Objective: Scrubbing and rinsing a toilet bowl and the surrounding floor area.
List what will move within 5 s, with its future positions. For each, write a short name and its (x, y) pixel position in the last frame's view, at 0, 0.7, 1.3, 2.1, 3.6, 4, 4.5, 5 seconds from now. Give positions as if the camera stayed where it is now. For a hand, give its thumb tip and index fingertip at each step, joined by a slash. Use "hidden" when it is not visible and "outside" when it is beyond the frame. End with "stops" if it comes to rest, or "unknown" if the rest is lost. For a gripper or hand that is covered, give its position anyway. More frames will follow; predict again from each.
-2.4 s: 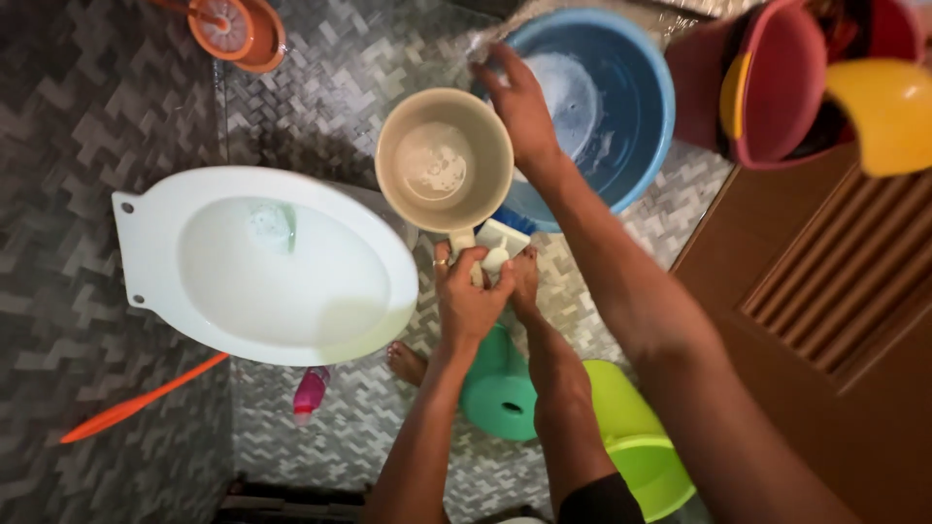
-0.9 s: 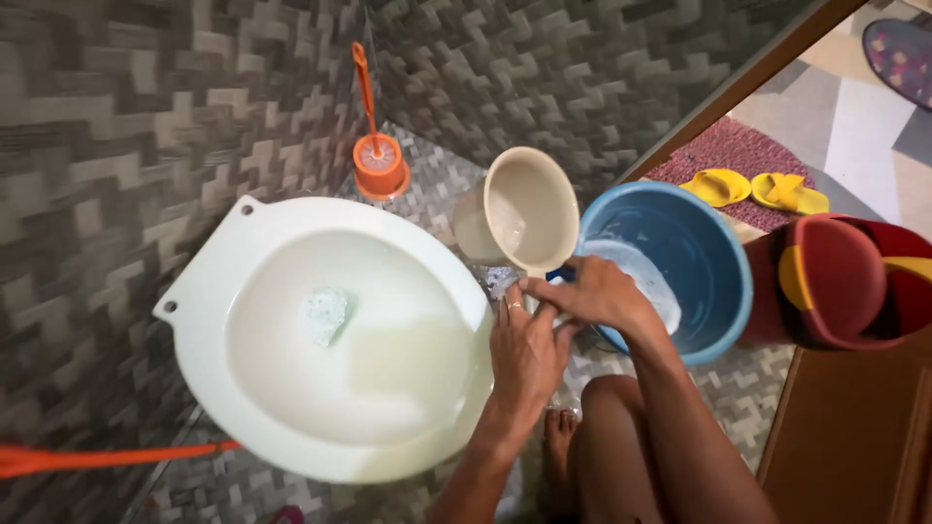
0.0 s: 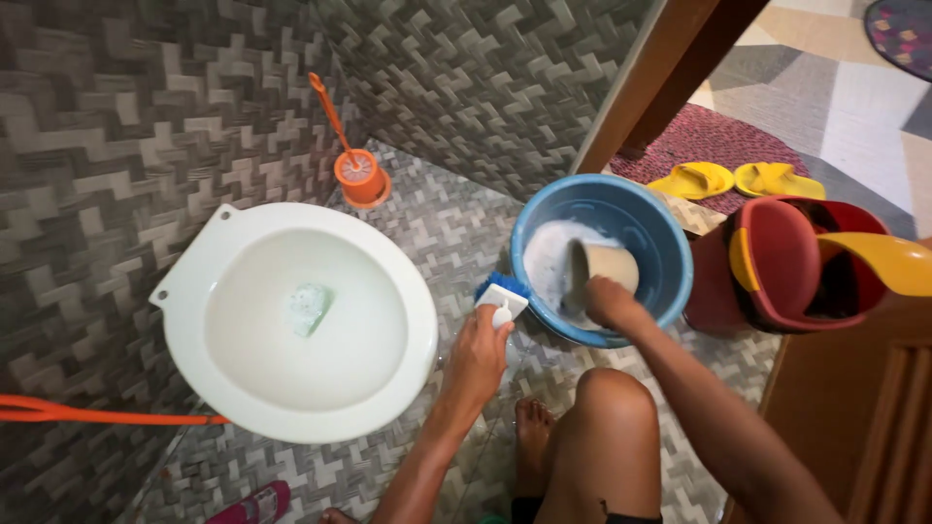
beige plastic water dipper: (601, 272) (641, 200) (610, 262) (558, 152) (594, 248) (606, 271) (572, 270) (573, 265)
white and blue hand scrub brush: (502, 297) (485, 302) (501, 298) (473, 268) (495, 332) (513, 313) (517, 310) (498, 319)
left hand: (509, 326)/(496, 310) (494, 316)/(484, 294) (509, 319)/(499, 293) (483, 282)/(466, 252) (495, 352)/(482, 308) (498, 331)/(508, 301) (503, 319)/(507, 297) (509, 329)/(504, 303)
right hand: (595, 302)/(597, 294) (656, 240)/(666, 241) (594, 294)/(597, 291) (565, 160)/(577, 145) (587, 275)/(613, 263) (609, 291)/(610, 289) (559, 304)/(559, 302) (553, 285)/(555, 291)

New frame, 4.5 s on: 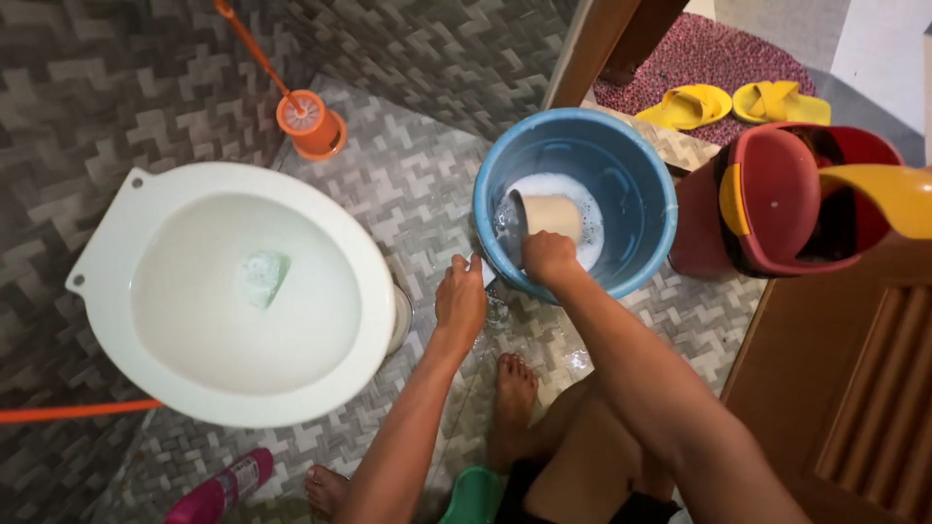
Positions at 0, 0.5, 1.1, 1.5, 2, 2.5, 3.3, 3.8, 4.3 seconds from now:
beige plastic water dipper: (545, 220) (545, 214) (541, 172) (502, 159) (266, 207) outside outside (111, 197) (160, 133)
white and blue hand scrub brush: (485, 272) (468, 284) (450, 296) stops
long-handled orange scrub brush: (80, 410) (80, 410) (80, 410) (80, 410) (80, 410) (80, 410) outside (366, 169) (397, 130)
left hand: (470, 283)/(473, 259) (481, 290)/(474, 263) (413, 274)/(400, 241) (384, 293)/(371, 256) (333, 286)/(405, 272) outside outside (178, 288)/(193, 311) (191, 219)/(204, 236)
right hand: (533, 258)/(534, 256) (525, 239)/(528, 245) (577, 198)/(609, 211) (539, 172)/(572, 198) (352, 334)/(377, 288) (99, 427)/(116, 418) outside (396, 232)/(379, 177) (422, 171)/(422, 157)

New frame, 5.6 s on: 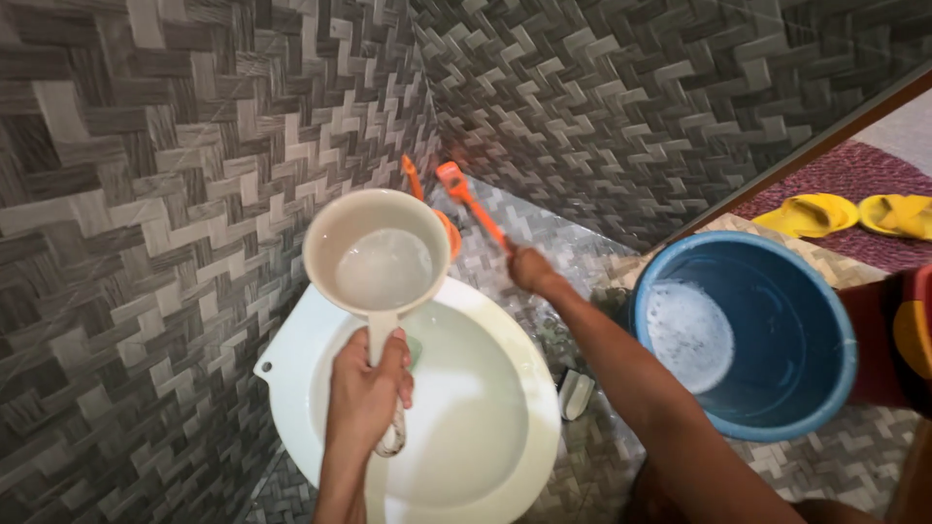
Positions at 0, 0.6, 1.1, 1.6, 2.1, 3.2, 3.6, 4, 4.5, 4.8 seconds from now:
beige plastic water dipper: (377, 256) (385, 259) (396, 271) (413, 268) (414, 255) (389, 199) (375, 209) (393, 217) (399, 212) (384, 215)
long-handled orange scrub brush: (482, 215) (497, 277) (486, 255) (500, 248) (521, 243) (466, 286) (465, 234) (483, 255) (507, 261) (515, 254)
orange toilet brush in holder: (446, 230) (446, 230) (470, 270) (523, 251) (545, 256) stops
left hand: (402, 334)/(404, 351) (411, 332)/(412, 346) (418, 341)/(418, 354) (429, 338)/(428, 353) (436, 322)/(431, 328) (415, 266)/(395, 268) (409, 286)/(388, 286) (427, 296)/(401, 278) (433, 295)/(408, 271) (403, 310)/(385, 289)
right hand: (509, 263)/(505, 238) (550, 302)/(522, 276) (512, 272)/(511, 265) (531, 279)/(530, 275) (533, 296)/(539, 271) (506, 320)/(498, 295) (496, 277)/(492, 267) (520, 316)/(514, 283) (554, 323)/(551, 303) (551, 314)/(544, 290)

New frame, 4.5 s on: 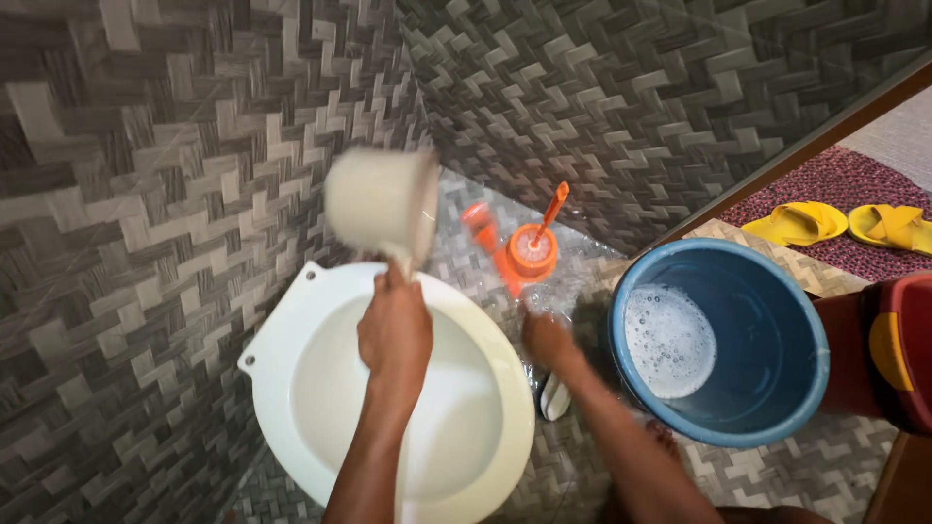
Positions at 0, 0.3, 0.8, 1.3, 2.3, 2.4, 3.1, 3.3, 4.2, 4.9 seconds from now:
beige plastic water dipper: (383, 205) (366, 208) (377, 202) (372, 199) (382, 207) (380, 206) (369, 218) (372, 217) (441, 265) (440, 310)
long-handled orange scrub brush: (497, 255) (505, 248) (453, 262) (458, 242) (473, 207) (472, 213) (477, 226) (468, 262) (549, 362) (601, 322)
left hand: (416, 287)/(392, 263) (383, 301)/(367, 280) (383, 290)/(368, 284) (380, 286)/(358, 277) (389, 297)/(361, 281) (388, 295)/(359, 279) (374, 307)/(346, 290) (376, 306)/(350, 289) (435, 345)/(410, 331) (432, 387)/(408, 375)
right hand: (542, 317)/(541, 297) (540, 308)/(534, 284) (485, 303)/(476, 271) (493, 268)/(490, 243) (491, 254)/(487, 237) (497, 261)/(491, 241) (515, 281)/(509, 261) (495, 311)/(488, 278) (578, 434)/(580, 400) (581, 388)/(597, 351)

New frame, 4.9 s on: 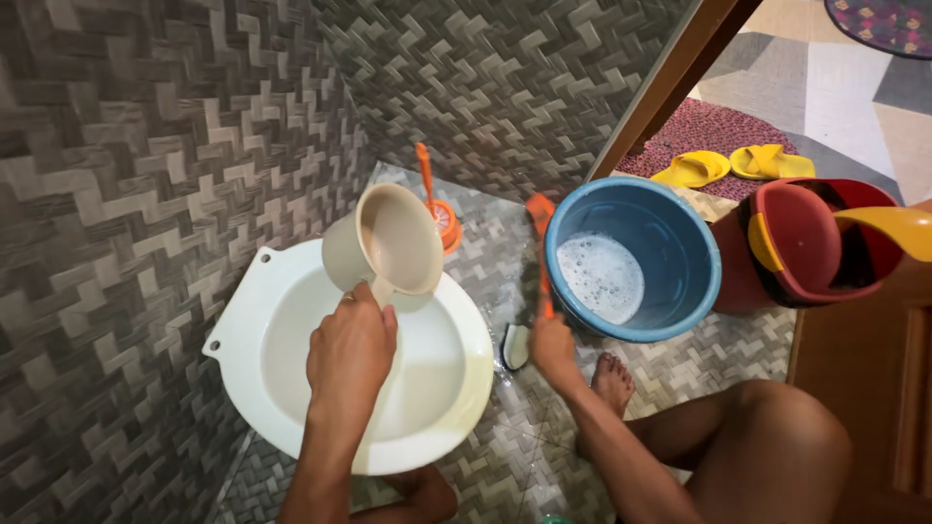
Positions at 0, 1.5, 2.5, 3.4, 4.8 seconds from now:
beige plastic water dipper: (386, 245) (415, 235) (381, 230) (382, 221) (520, 277)
long-handled orange scrub brush: (543, 269) (516, 267) (443, 245) (517, 261) hidden
orange toilet brush in holder: (441, 224) (441, 224) (398, 183) (382, 179) (382, 179)
left hand: (390, 311)/(367, 307) (408, 311)/(385, 295) (374, 307)/(349, 297) (380, 297)/(359, 285) (510, 352)/(517, 336)
right hand: (537, 330)/(545, 296) (532, 330)/(537, 296) (478, 300)/(469, 273) (520, 340)/(521, 327) (527, 343)/(514, 343)

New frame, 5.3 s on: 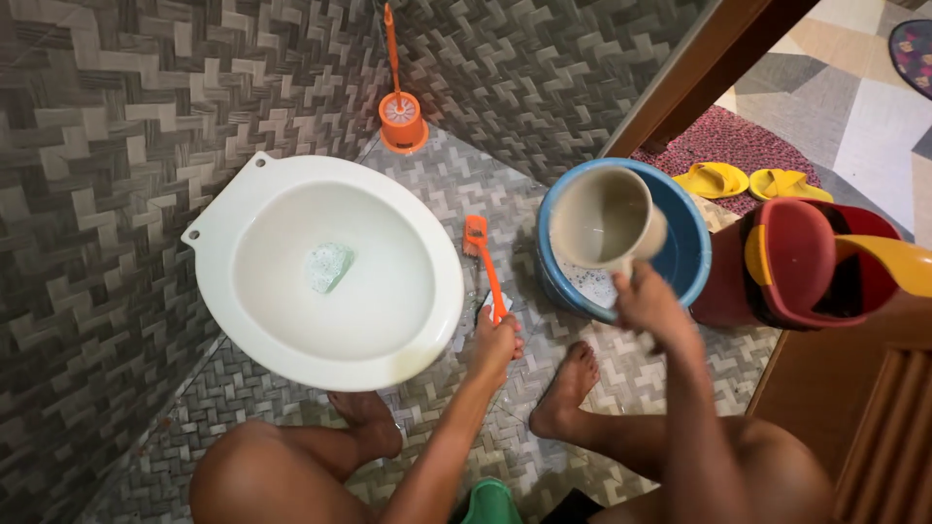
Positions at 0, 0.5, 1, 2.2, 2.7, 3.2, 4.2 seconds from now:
beige plastic water dipper: (606, 220) (587, 253) (597, 190) (487, 237) (523, 275) (443, 271) (413, 250)
long-handled orange scrub brush: (488, 269) (493, 289) (510, 277) (503, 316) (501, 340) (499, 358) (457, 320)
left hand: (513, 316)/(502, 305) (520, 337)/(504, 303) (558, 284)/(531, 269) (509, 278)/(524, 290) (519, 336)/(520, 352) (434, 339)/(434, 352) (404, 326)/(398, 333)
right hand: (616, 274)/(623, 282) (588, 283)/(597, 291) (610, 226)/(618, 225) (526, 320)/(525, 300) (501, 313)/(492, 314) (501, 366)/(506, 344) (471, 345)/(467, 334)

